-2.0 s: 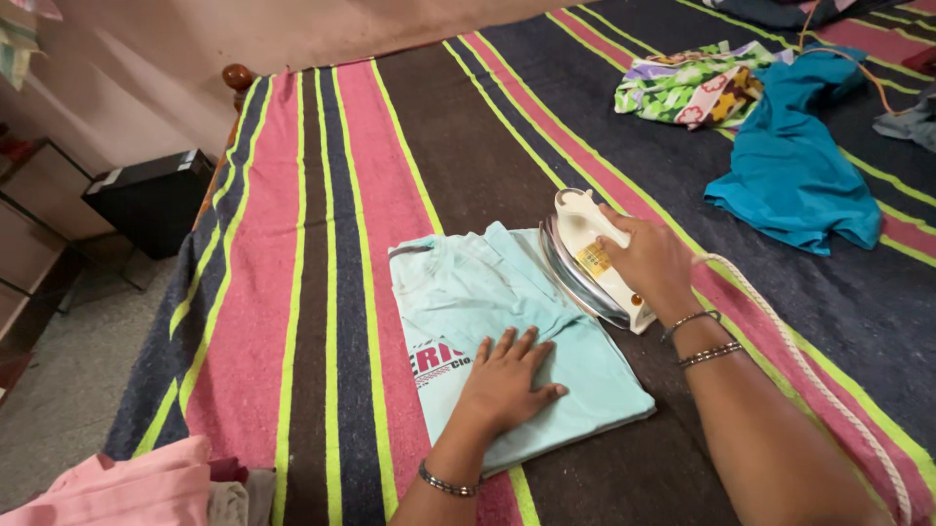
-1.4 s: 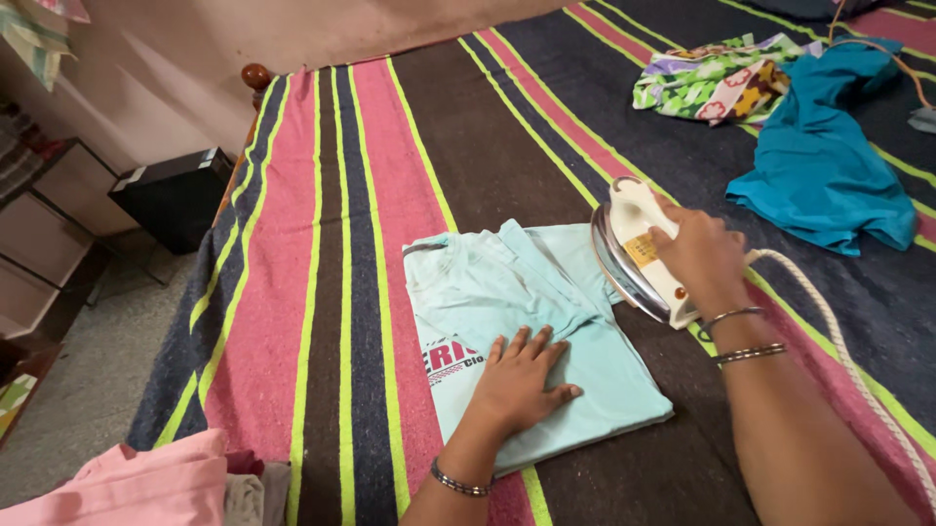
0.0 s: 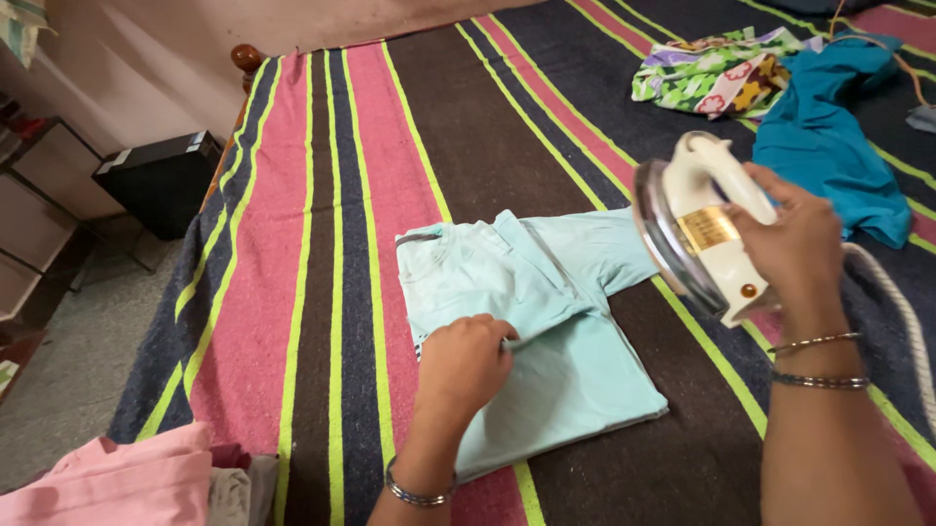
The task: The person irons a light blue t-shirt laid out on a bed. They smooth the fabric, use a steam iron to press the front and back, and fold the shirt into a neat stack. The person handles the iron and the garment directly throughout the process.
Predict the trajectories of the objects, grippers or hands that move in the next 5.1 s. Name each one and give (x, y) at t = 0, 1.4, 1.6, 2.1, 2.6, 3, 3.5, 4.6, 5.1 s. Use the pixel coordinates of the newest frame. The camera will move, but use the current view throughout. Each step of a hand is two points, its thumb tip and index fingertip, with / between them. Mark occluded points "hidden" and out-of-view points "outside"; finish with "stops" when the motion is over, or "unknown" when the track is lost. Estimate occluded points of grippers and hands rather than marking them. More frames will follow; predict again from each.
cream electric iron: (705, 229) (590, 281) (608, 275) (550, 295) (532, 313) (535, 307) (523, 325) (511, 344) (553, 346)
light blue t-shirt: (526, 333) (512, 341) (517, 342) (512, 358) (512, 358) (512, 358) (512, 358) (522, 337) (521, 338)
left hand: (501, 349)/(510, 342) (515, 381)/(500, 355) (515, 386)/(513, 373) (482, 367)/(428, 308) (481, 384)/(404, 315) (481, 388)/(405, 316) (482, 391)/(402, 316) (390, 322)/(379, 325) (424, 342)/(403, 348)
right hand: (725, 211)/(749, 171) (604, 263)/(618, 218) (622, 256)/(640, 210) (570, 284)/(579, 235) (536, 293)/(546, 257) (537, 289)/(541, 256) (534, 312)/(531, 276) (528, 332)/(512, 298) (577, 322)/(562, 281)

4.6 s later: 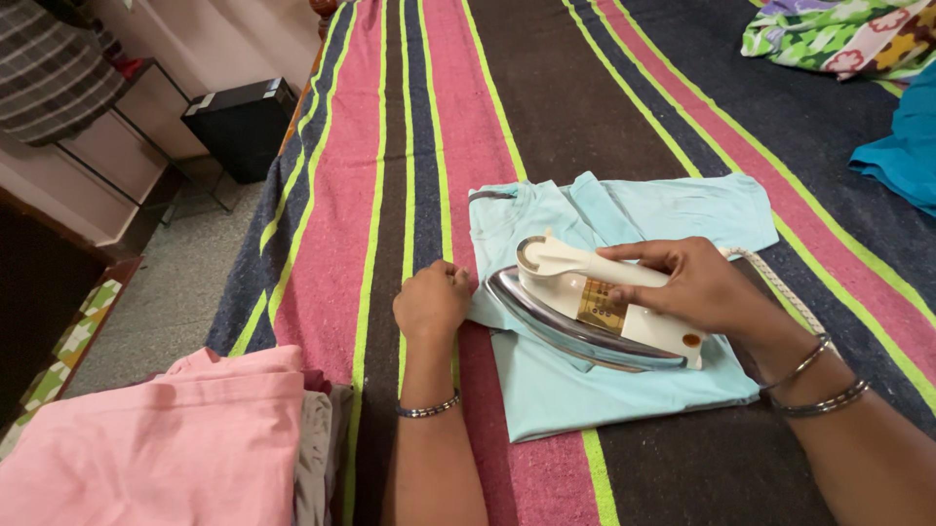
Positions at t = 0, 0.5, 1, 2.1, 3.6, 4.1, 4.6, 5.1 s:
cream electric iron: (592, 304) (637, 311) (625, 277) outside (852, 138) (826, 146) (822, 150) (783, 167)
left hand: (464, 273)/(451, 275) (497, 295)/(474, 300) (562, 341)/(515, 258) (572, 312)/(545, 260) (560, 238)/(548, 240) (575, 266)/(552, 263) (588, 286)/(561, 273) (585, 285)/(552, 287)
right hand: (613, 293)/(597, 257) (668, 288)/(654, 244) (634, 260)/(644, 225) outside (904, 155)/(909, 172) (872, 159)/(895, 149) (869, 163)/(905, 143) (825, 173)/(904, 127)

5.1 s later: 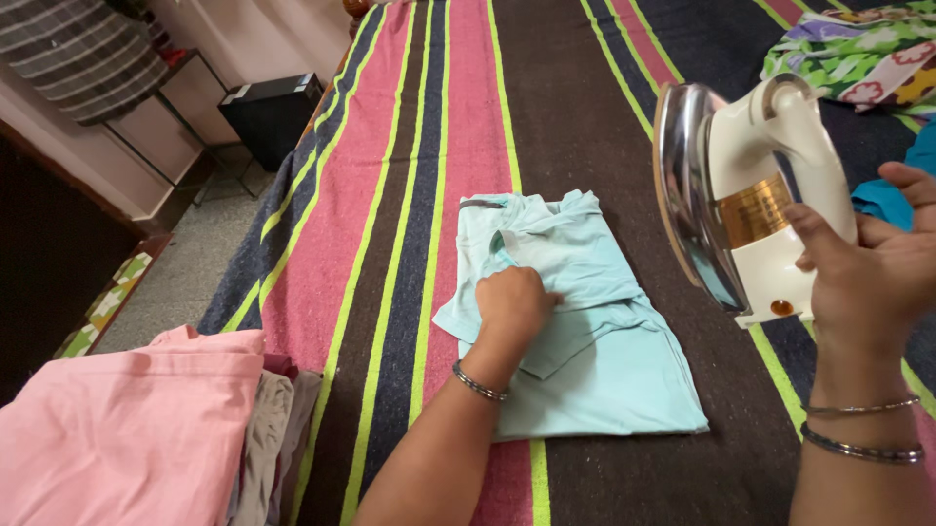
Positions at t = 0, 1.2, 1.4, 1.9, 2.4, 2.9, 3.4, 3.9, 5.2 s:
cream electric iron: (752, 202) (701, 223) (693, 231) (687, 235) (681, 238) (654, 251) (671, 241) (679, 239) (599, 279)
left hand: (560, 302)/(529, 300) (533, 303)/(533, 282) (516, 292)/(510, 277) (523, 292)/(522, 281) (543, 297)/(552, 290) (527, 287)/(532, 280) (549, 303)/(546, 308) (584, 308)/(585, 307) (509, 306)/(482, 285)
right hand: (792, 212)/(873, 172) (741, 227)/(810, 190) (730, 228)/(799, 196) (722, 230)/(791, 196) (713, 237)/(781, 196) (688, 245)/(749, 198) (705, 236)/(773, 198) (714, 235)/(783, 199) (613, 257)/(625, 229)

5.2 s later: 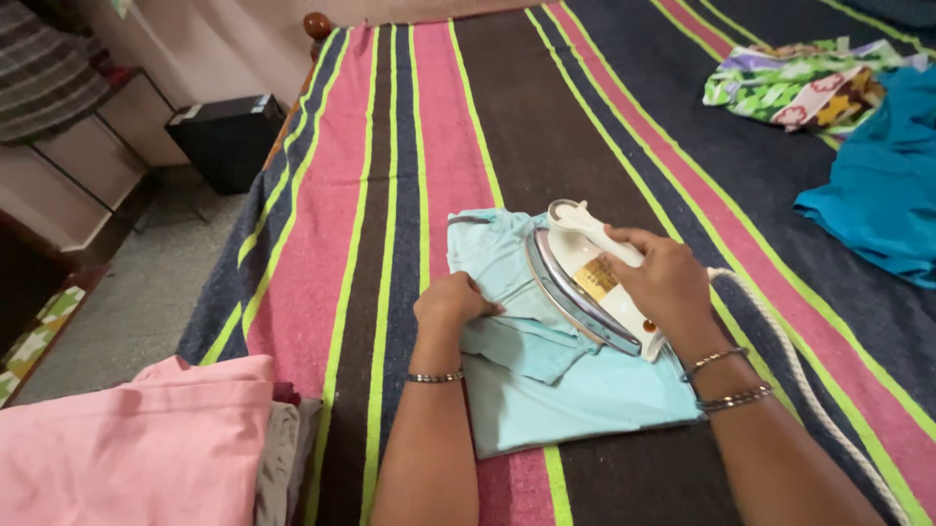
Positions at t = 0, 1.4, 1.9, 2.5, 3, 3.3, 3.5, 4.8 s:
cream electric iron: (591, 281) (583, 324) (600, 359) (689, 377) (720, 278) (795, 157) (785, 189) (769, 213)
left hand: (502, 314)/(472, 296) (476, 270)/(481, 297) (488, 264)/(479, 300) (511, 328)/(477, 296) (510, 327)/(476, 297) (512, 326)/(477, 294) (512, 326)/(478, 294) (543, 352)/(516, 324)
right hand: (603, 259)/(611, 232) (612, 303)/(601, 266) (642, 342)/(622, 307) (697, 355)/(700, 338) (719, 248)/(766, 232) (819, 192)/(830, 189) (820, 202)/(818, 207) (790, 309)/(809, 306)

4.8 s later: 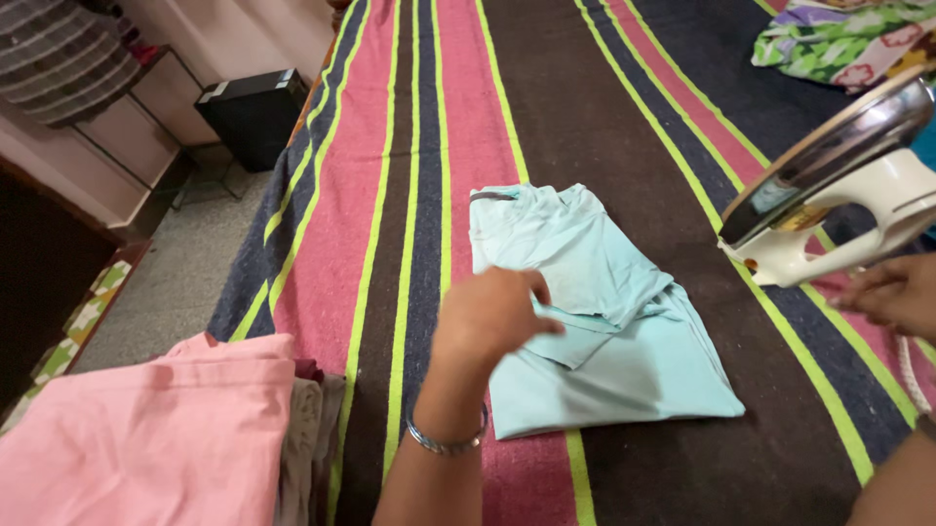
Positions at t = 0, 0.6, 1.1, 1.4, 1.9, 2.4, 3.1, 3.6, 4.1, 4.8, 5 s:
light blue t-shirt: (592, 310) (585, 309) (567, 279) (577, 278) (607, 402) (611, 323) (602, 330) (599, 333) (598, 330) (628, 219) (582, 267)
left hand: (562, 335)/(536, 306) (526, 418)/(529, 408) (523, 326)/(518, 320) (523, 361)/(509, 324) (491, 520)/(498, 501) (486, 251)/(485, 251) (581, 397)/(553, 300) (544, 357)/(524, 282) (498, 300)/(473, 295) (484, 255)/(480, 234) (503, 302)/(518, 297)
right hand: (828, 304)/(849, 301) (628, 451)/(613, 407) (655, 370)/(622, 345) (740, 358)/(714, 343) (861, 453)/(827, 441) (683, 250)/(675, 234) (581, 355)/(568, 293) (649, 296)/(665, 254) (636, 292)/(653, 302) (683, 227)/(701, 195) (700, 269)/(671, 256)

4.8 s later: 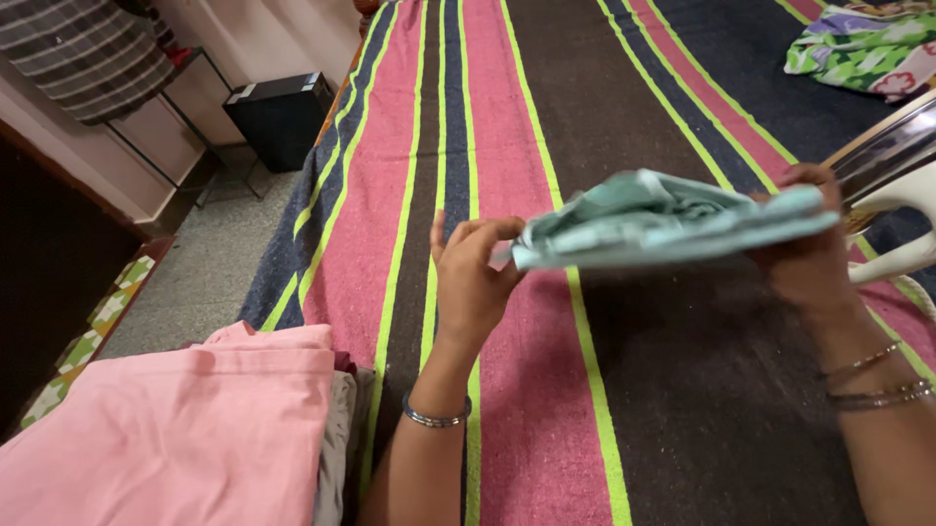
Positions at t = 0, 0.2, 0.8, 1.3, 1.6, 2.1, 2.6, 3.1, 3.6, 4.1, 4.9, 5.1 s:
cream electric iron: (889, 183) (889, 183) (889, 183) (886, 191) (888, 185) (840, 208) (599, 244) (626, 265) (665, 261) (688, 258) (734, 260) (766, 248)
light blue t-shirt: (665, 224) (616, 270) (612, 275) (572, 282) stops
left hand: (525, 255)/(523, 233) (540, 302)/(556, 298) (574, 337)/(569, 324) (548, 268)/(524, 236) (586, 305)/(552, 249) (583, 327)/(531, 252) (577, 323)/(519, 249) (579, 328)/(527, 253) stops
right hand: (724, 232)/(744, 200) (736, 275)/(707, 262) (708, 294)/(683, 281) (893, 209)/outside (878, 211)/(887, 219) (926, 211)/(912, 234) (615, 202)/(617, 215) (637, 221)/(621, 234) (653, 212)/(649, 233) (674, 208)/(669, 228) (727, 212)/(730, 236) (758, 199)/(751, 221)

